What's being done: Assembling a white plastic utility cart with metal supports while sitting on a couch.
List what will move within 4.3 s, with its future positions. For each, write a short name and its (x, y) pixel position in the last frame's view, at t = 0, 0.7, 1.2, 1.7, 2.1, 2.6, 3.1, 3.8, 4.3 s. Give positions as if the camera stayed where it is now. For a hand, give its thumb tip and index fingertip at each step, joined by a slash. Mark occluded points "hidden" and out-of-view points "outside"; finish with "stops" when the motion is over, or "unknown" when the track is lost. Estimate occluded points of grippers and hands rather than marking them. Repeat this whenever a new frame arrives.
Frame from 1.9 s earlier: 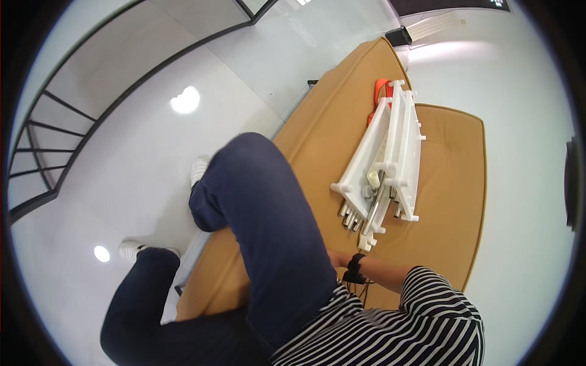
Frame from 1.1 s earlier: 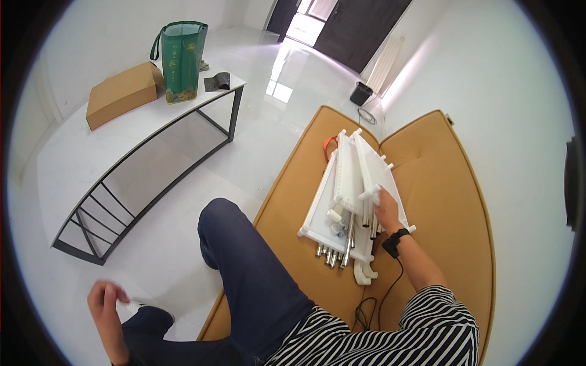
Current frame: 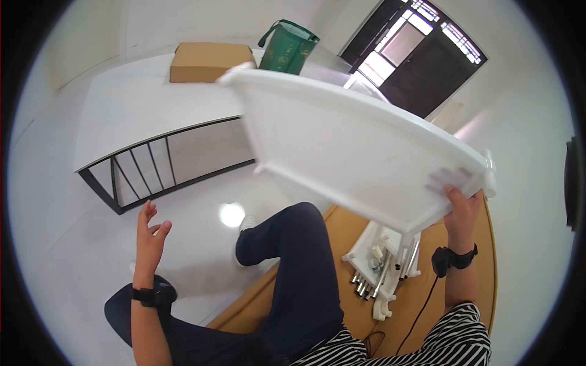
white plastic cart tray: (357, 151) (220, 179) (173, 188) (151, 216) (148, 210) (138, 219) (141, 225) (146, 226) (146, 226)
metal support tube: (401, 252) (401, 252) (419, 238) (350, 157) (192, 174) (197, 189) (187, 210) (190, 208) (188, 205)
left hand: (168, 223)/(151, 202) (107, 211)/(113, 210) (123, 210)/(119, 211) (129, 219)/(121, 222) (131, 211)/(125, 206) (128, 220)/(126, 214) (131, 222)/(130, 216) (144, 221)/(137, 218) (141, 225)/(136, 217)
right hand: (451, 188)/(460, 163) (383, 201)/(385, 196) (408, 244)/(409, 245) (359, 169)/(356, 163) (198, 177)/(193, 183) (209, 207)/(210, 207) (203, 227)/(206, 223) (206, 223)/(208, 216) (204, 220)/(207, 214)

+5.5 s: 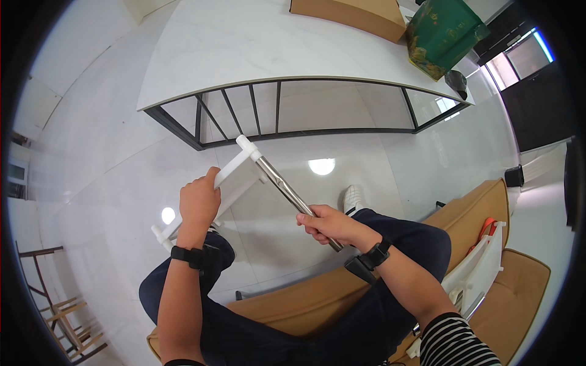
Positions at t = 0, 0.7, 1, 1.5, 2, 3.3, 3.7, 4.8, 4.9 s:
white plastic cart tray: (225, 188) (226, 189) (227, 188) (240, 189) (245, 183) (234, 178) (236, 178) (244, 165) (241, 164)
metal support tube: (298, 202) (297, 200) (298, 200) (311, 168) (315, 127) (317, 116) (325, 123) (316, 123) (307, 119)
metal support tube: hidden hidden hidden hidden (481, 312) (283, 224) (283, 224) (302, 233) (304, 232)
left hand: (215, 190)/(212, 177) (218, 192)/(215, 180) (217, 192)/(215, 180) (212, 230)/(198, 211) (219, 193)/(205, 192) (223, 187)/(213, 180) (231, 190)/(220, 185) (241, 190)/(235, 179) (239, 191)/(233, 184)
right hand: (298, 217)/(301, 223) (300, 220)/(311, 228) (303, 219)/(313, 225) (318, 191)/(333, 185) (471, 227)/(471, 224) (297, 246)/(294, 227) (299, 244)/(293, 225) (313, 250)/(306, 229) (314, 248)/(306, 227)

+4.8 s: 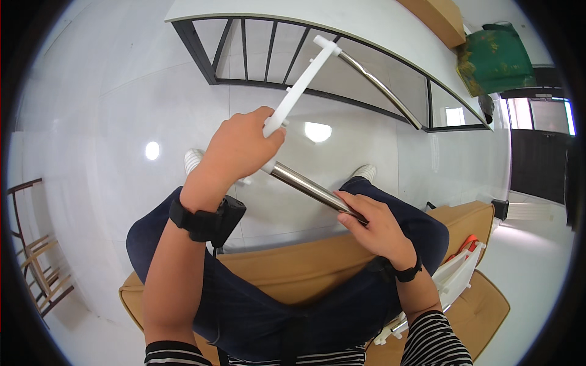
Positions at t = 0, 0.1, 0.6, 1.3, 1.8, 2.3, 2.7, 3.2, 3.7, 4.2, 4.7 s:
white plastic cart tray: (288, 105) (285, 104) (278, 104) (289, 117) (288, 117) (288, 123) (290, 120) (305, 127) (302, 128) (309, 105) (278, 130)
metal support tube: (383, 88) (377, 81) (366, 72) (390, 100) (384, 96) (382, 93) (380, 94) (398, 88) (406, 115) (388, 151) (363, 193)
metal support tube: (322, 195) (324, 195) (324, 189) (306, 200) (306, 204) (312, 209) (312, 207) (337, 193) (374, 160) (427, 138) (392, 137)
left hand: (279, 132)/(269, 118) (277, 132)/(266, 124) (278, 118)/(266, 111) (274, 139)/(266, 129) (265, 141)/(256, 133) (264, 145)/(254, 138) (262, 142)/(253, 134) (272, 129)/(263, 123) (212, 206)/(199, 163) (198, 176)/(188, 152) (138, 161)/(139, 115)
right hand: (342, 217)/(339, 192) (344, 214)/(339, 191) (344, 206)/(341, 179) (326, 224)/(323, 204) (322, 222)/(322, 203) (325, 223)/(326, 207) (321, 222)/(323, 202) (345, 208)/(352, 198) (388, 184)/(387, 179) (430, 167)/(418, 171) (390, 156)/(389, 164)

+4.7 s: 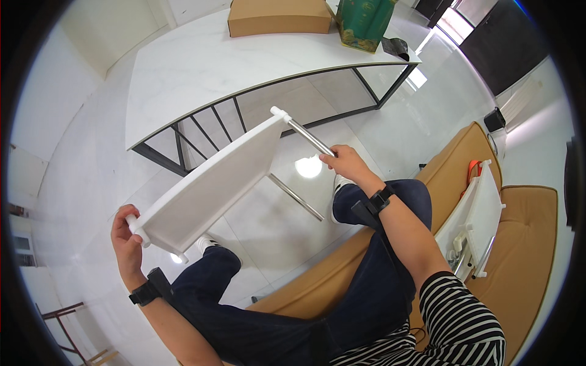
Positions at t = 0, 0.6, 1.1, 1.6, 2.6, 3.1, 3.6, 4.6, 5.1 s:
white plastic cart tray: (212, 188) (225, 194) (238, 184) (256, 230) (231, 214) (231, 217) (226, 208) stops
metal support tube: (297, 197) (294, 200) (268, 186) (281, 213) (296, 240) (286, 241) (257, 260) (263, 246) (266, 245)
metal support tube: (315, 141) (317, 137) (286, 132) (300, 175) (283, 181) (268, 184) (270, 203) (273, 191) (276, 191)
metal support tube: hidden hidden hidden hidden (485, 253) (498, 198) (276, 160) (292, 171) (293, 173)
left hand: (141, 234)/(135, 213) (135, 196)/(140, 203) (200, 185)/(207, 192) (249, 198)/(232, 180) (215, 197)/(205, 193) (222, 198)/(211, 192) (216, 209)/(211, 202) (226, 209)/(214, 189) (226, 201)/(217, 182)
right hand: (321, 156)/(330, 162) (323, 155)/(332, 140) (250, 272)/(246, 248) (247, 234)/(256, 228) (481, 250)/(486, 250) (497, 208)/(502, 197) (300, 185)/(293, 164) (298, 182)/(279, 174) (297, 180)/(288, 167)

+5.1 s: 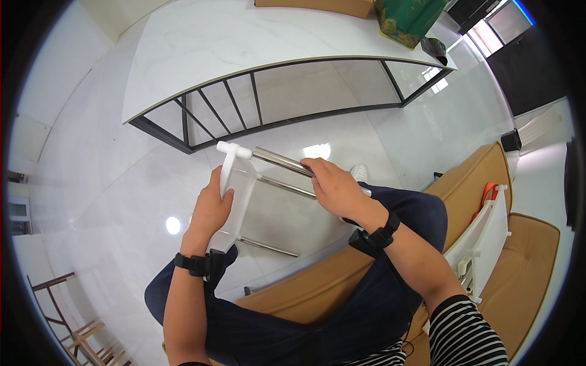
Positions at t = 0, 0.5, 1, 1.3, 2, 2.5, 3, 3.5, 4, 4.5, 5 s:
white plastic cart tray: (233, 203) (233, 204) (235, 204) (236, 203) (236, 204) (237, 206) (239, 209) (244, 215) (241, 209) (216, 185) (223, 171)
metal support tube: (269, 247) (270, 247) (270, 248) (270, 247) (273, 245) (275, 245) (280, 244) (299, 240) (310, 244) (286, 210) (288, 217)
metal support tube: (288, 188) (288, 187) (288, 188) (287, 186) (288, 184) (286, 183) (292, 183) (292, 176) (298, 177) (269, 146) (281, 153)
metal support tube: (311, 171) (311, 172) (311, 172) (310, 170) (307, 162) (307, 167) (309, 159) (309, 146) (280, 118) (244, 91) (272, 87)
metal support tube: (454, 292) (454, 292) (454, 292) (454, 292) (454, 292) (454, 292) (454, 292) (454, 292) (454, 292) (454, 292) (446, 307)
left hand: (230, 192)/(222, 170) (229, 194)/(222, 168) (225, 196)/(222, 169) (223, 198)/(222, 172) (223, 199)/(222, 174) (224, 199)/(222, 173) (227, 201)/(224, 175) (241, 207)/(223, 169) (223, 209)/(212, 190) (196, 188)/(185, 168) (209, 170)/(200, 155)
right hand: (315, 180)/(307, 163) (307, 177)/(305, 165) (301, 177)/(301, 164) (298, 173)/(297, 161) (297, 167)/(294, 154) (294, 171)/(291, 157) (297, 163)/(294, 151) (298, 152)/(295, 139) (424, 172)/(425, 159) (465, 284)/(463, 289) (446, 308)/(444, 308)

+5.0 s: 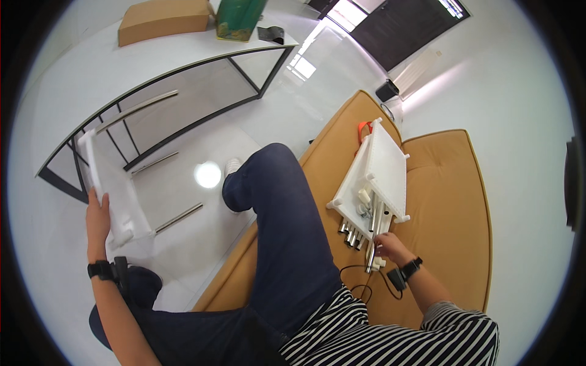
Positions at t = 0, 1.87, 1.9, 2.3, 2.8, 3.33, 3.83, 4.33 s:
white plastic cart tray: (114, 194) (109, 189) (109, 189) (108, 183) (108, 184) (107, 185) (133, 222) (137, 223)
metal support tube: (179, 218) hidden hidden hidden hidden (155, 202) (167, 215) (170, 216)
metal support tube: (155, 163) (134, 153) (134, 153) (132, 152) (129, 157) (128, 162) hidden hidden
metal support tube: (136, 109) (120, 106) (120, 106) (118, 104) (118, 106) (116, 110) hidden hidden
metal support tube: (375, 238) (172, 183) (172, 183) (175, 178) (178, 179) (175, 179) (172, 175) hidden
left hand: (104, 196)/(95, 186) (115, 201)/(107, 197) (115, 201)/(108, 198) (117, 198)/(109, 195) (119, 196)/(109, 193) (117, 194)/(107, 193) (117, 186)/(105, 184) unknown
right hand: (374, 238)/(374, 240) (184, 176)/(171, 173) (184, 176)/(172, 173) (188, 172)/(174, 169) (189, 174)/(177, 171) (189, 174)/(176, 170) (193, 167)/(182, 161) (192, 163)/(180, 157)

